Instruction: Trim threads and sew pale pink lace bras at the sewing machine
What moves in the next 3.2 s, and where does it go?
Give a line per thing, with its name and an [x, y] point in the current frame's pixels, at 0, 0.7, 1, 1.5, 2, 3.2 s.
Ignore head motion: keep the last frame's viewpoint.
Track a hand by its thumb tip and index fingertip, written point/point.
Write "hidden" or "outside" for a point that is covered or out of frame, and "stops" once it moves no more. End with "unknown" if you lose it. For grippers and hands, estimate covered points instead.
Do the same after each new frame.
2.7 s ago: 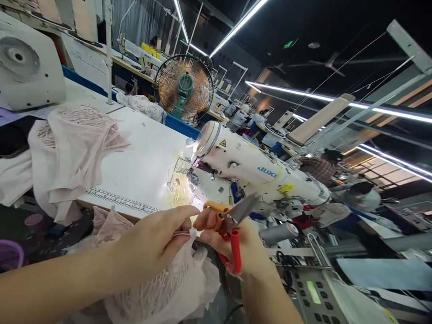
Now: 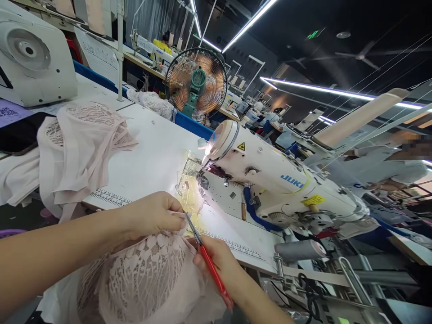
red and orange handled scissors: [205, 254] [215, 251] [212, 251] [239, 210] [241, 202] [241, 202]
pale pink lace bra: [149, 281] [160, 284] [160, 284] [170, 284] [178, 283] [152, 309]
left hand: [186, 227]/[179, 231] [188, 232]/[171, 238] [190, 234]/[176, 241] unknown
right hand: [189, 256]/[204, 261] [199, 262]/[223, 256] [200, 261]/[225, 257] [235, 213]/[243, 216] [223, 210]/[214, 209] [224, 303]/[223, 292]

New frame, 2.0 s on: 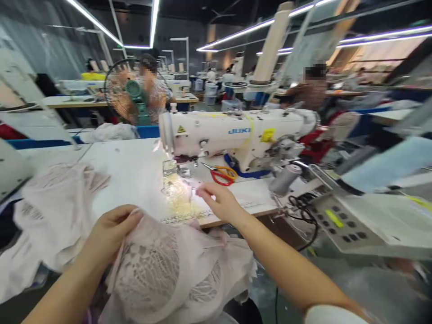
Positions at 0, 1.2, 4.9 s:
pale pink lace bra: [179, 270] [176, 302] hidden
left hand: [141, 215]/[138, 215] [108, 299]/[102, 261] unknown
right hand: [198, 192]/[194, 195] [240, 260]/[237, 253] unknown

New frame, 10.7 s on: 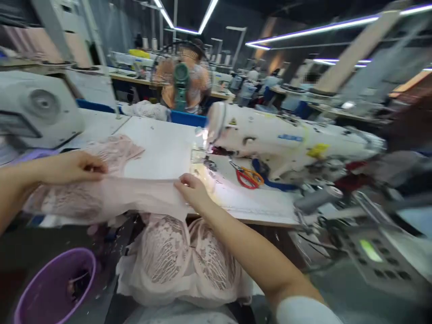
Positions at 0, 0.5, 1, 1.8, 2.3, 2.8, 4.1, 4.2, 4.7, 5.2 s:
pale pink lace bra: [105, 187] hidden hidden [113, 192] [120, 181] [122, 180] [118, 179] [119, 178] [117, 177] [121, 172]
right hand: [169, 183]/[174, 187] [317, 274]/[319, 275] [273, 232]/[269, 233] [143, 181]/[138, 180] [161, 164]/[164, 168] [172, 169]/[166, 171] [155, 192]/[153, 194] [155, 192]/[152, 195] [160, 195]/[151, 195] [161, 196]/[155, 193]

